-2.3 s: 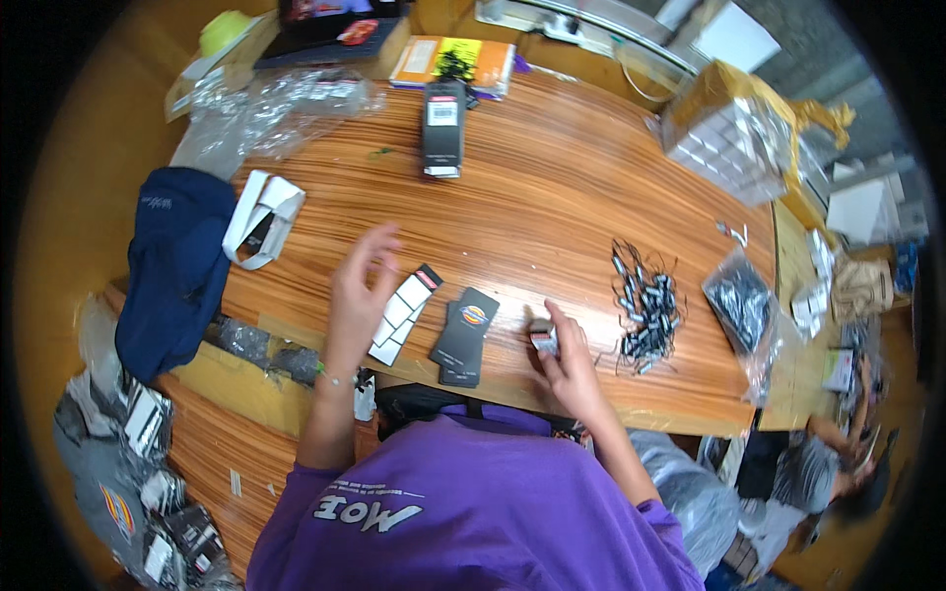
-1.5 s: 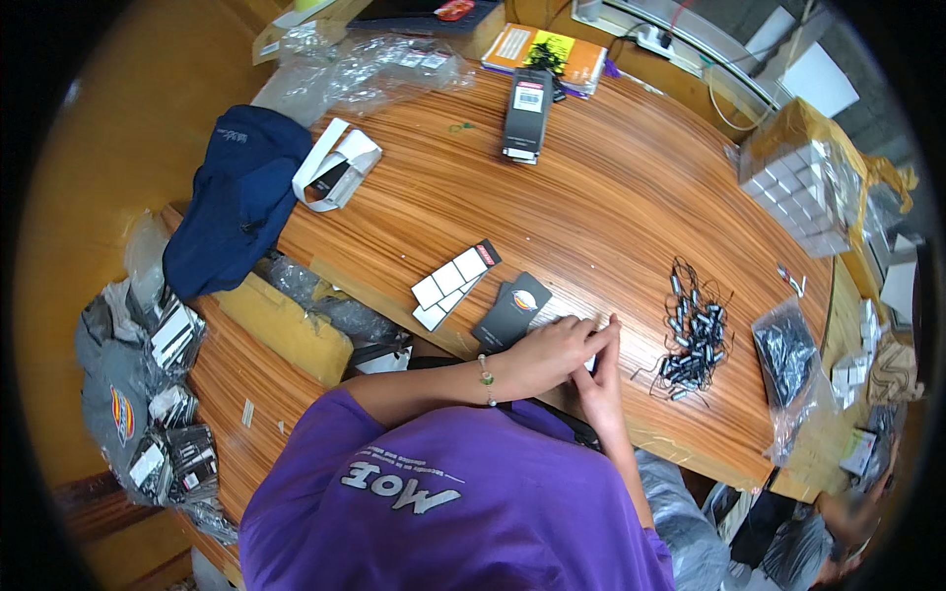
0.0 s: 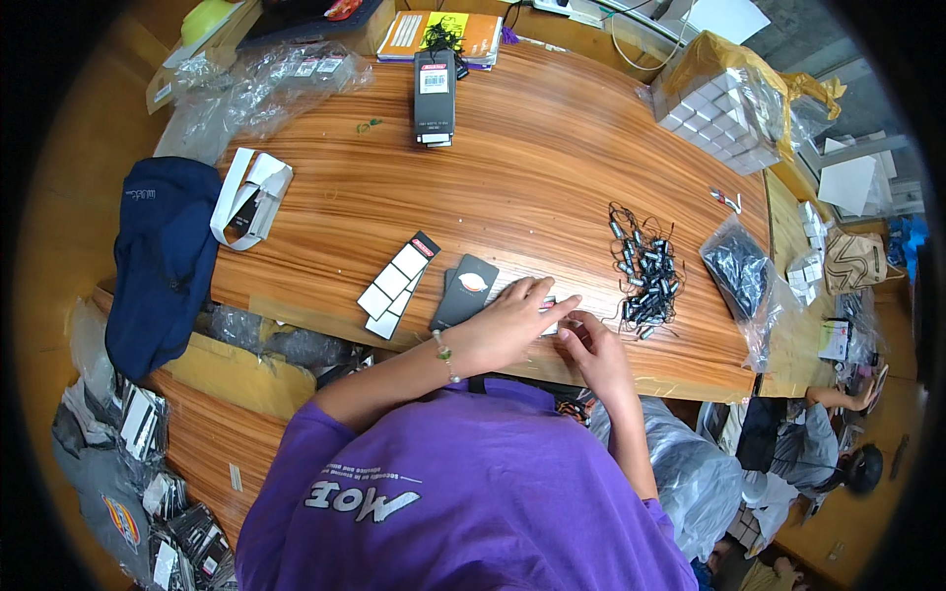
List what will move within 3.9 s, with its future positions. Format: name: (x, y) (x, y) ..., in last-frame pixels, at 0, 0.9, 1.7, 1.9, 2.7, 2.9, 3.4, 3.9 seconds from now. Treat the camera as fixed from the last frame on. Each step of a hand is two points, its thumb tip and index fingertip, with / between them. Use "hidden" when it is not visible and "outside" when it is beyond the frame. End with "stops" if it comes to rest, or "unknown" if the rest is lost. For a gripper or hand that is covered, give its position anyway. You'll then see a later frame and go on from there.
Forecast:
stack of small barcode tags: (550, 315) (529, 319) stops
bunch of dark grey logo tags: (244, 211) (244, 211) (252, 200) (248, 198) (231, 222) (230, 247) (463, 297) (464, 320)
white paper wrapper band: (248, 195) (248, 195) (263, 182) (262, 180) (251, 196) (248, 206) stops
left hand: (534, 341)/(574, 301) outside (259, 222)/(242, 216) (255, 219)/(236, 213) (237, 245)/(218, 241) (236, 269)/(216, 268) (469, 358)/(447, 329) (416, 321)/(395, 287)
right hand: (563, 331)/(569, 319) (565, 345)/(571, 303) (551, 344)/(545, 301) (552, 356)/(542, 314) (546, 333)/(539, 298) (524, 325)/(516, 291) (470, 280)/(466, 240) (477, 303)/(466, 260)

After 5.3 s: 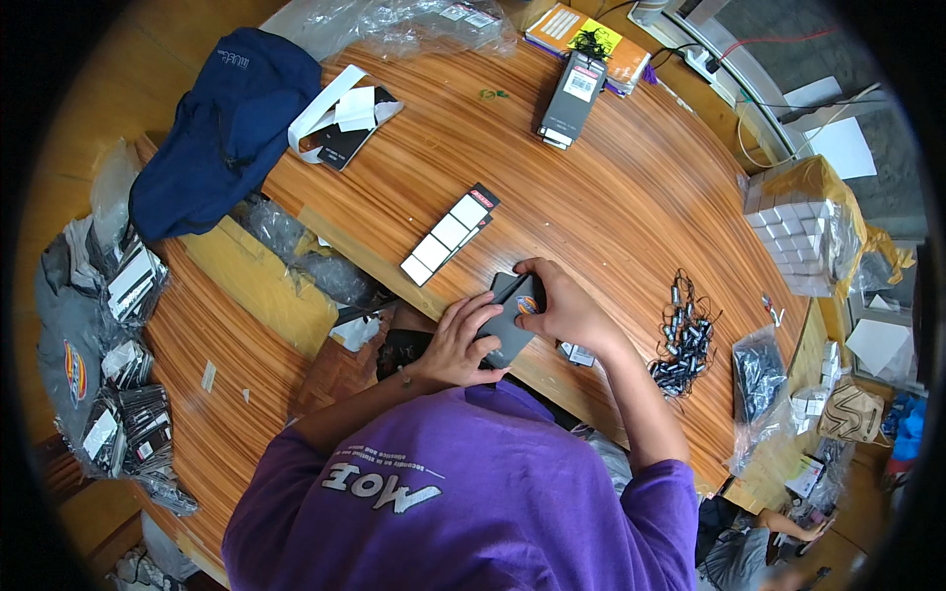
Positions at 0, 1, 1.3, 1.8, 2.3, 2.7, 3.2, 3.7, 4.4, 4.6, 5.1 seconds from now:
stack of dark grey logo tags: (507, 319) (519, 296) (521, 300) (518, 297) (512, 306) (533, 316) stops
left hand: (503, 367)/(498, 342) (504, 314)/(498, 272) (495, 319)/(501, 286) (481, 318)/(491, 285) (482, 316)/(473, 300) (514, 331)/(500, 286) (562, 308)/(569, 286) (564, 316)/(571, 295) (553, 288)/(551, 235) (543, 312)/(549, 255) (531, 313)/(540, 254)
right hand: (521, 321)/(521, 272) (544, 305)/(528, 247) (548, 295)/(528, 268) (532, 293)/(512, 263) (516, 281)/(505, 246) (544, 282)/(541, 252) (608, 375)/(615, 365) (609, 381)/(623, 368) outside outside outside

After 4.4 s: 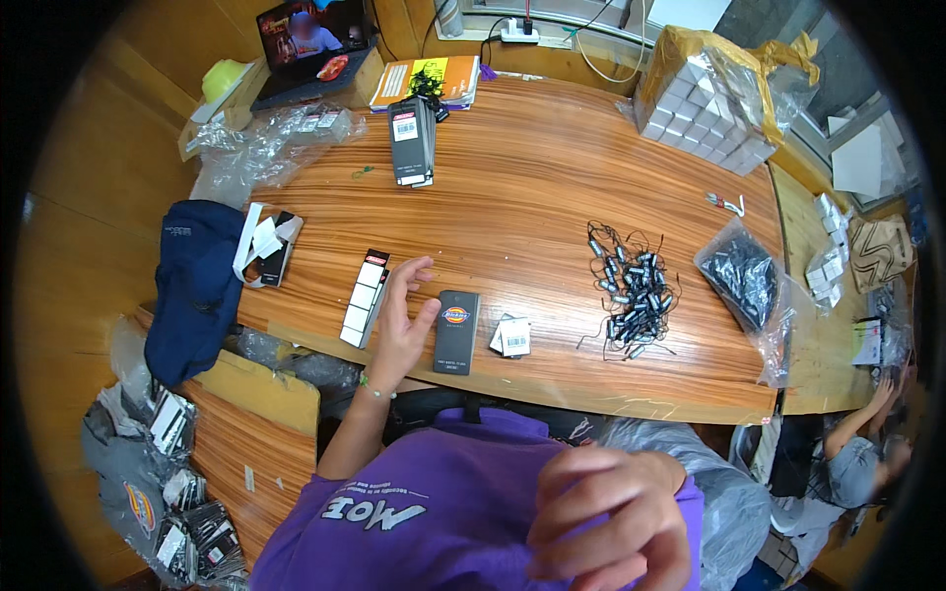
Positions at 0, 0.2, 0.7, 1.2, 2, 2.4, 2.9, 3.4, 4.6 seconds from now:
single dark grey logo tag: hidden hidden hidden hidden hidden hidden (459, 334) (454, 330) (490, 340)
single small barcode tag: hidden hidden hidden hidden hidden hidden (518, 337) (532, 334) (490, 330)
left hand: (447, 302)/(430, 261) (455, 326)/(432, 278) (451, 331)/(429, 281) (445, 322)/(434, 279) (459, 325)/(457, 286) (453, 266)/(451, 232) (458, 339)/(454, 286) (452, 323)/(450, 288) (476, 328)/(485, 315)
right hand: outside outside outside (499, 522)/(467, 486) (528, 345)/(532, 319) (537, 334)/(540, 309) (520, 346)/(527, 312) (532, 334)/(539, 321) (628, 281)/(631, 278)

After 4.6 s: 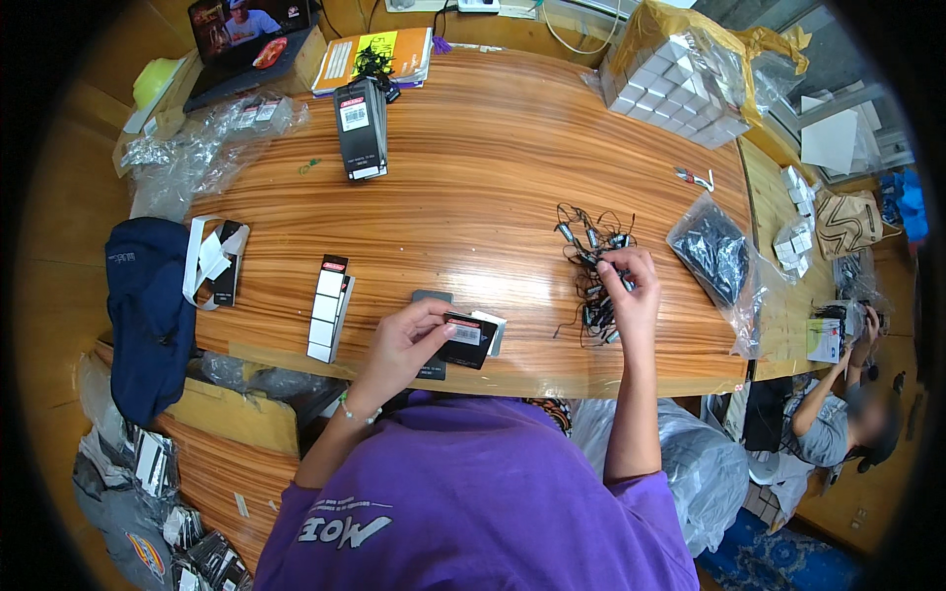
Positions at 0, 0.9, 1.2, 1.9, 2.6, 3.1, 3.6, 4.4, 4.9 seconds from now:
single dark grey logo tag: (466, 341) (461, 325) (461, 318) (454, 270) (469, 266) (471, 281) (451, 254) (538, 245) (505, 243)
single small barcode tag: (464, 331) (463, 315) (463, 305) (458, 257) (478, 254) (480, 265) hidden hidden hidden
black tag string with fastener: (600, 266) (512, 274) (510, 264) (482, 256) (487, 256) (491, 257) (492, 264) (548, 216) (505, 213)
single long white label tag: hidden hidden hidden hidden hidden hidden (318, 314) (325, 308) (341, 291)
left hand: (450, 330)/(457, 315) (455, 306)/(465, 295) (452, 296)/(460, 283) (448, 260)/(445, 242) (466, 269)/(472, 250) (470, 273)/(476, 254) (467, 282)/(481, 269) (336, 280)/(332, 245) (348, 272)/(339, 244)
right hand: (602, 266)/(605, 263) (596, 278)/(597, 243) (586, 256)/(591, 236) (480, 261)/(484, 260) (491, 255)/(484, 261) (486, 260)/(500, 252) (499, 258)/(494, 258) (576, 212)/(577, 204) (499, 240)/(500, 227)

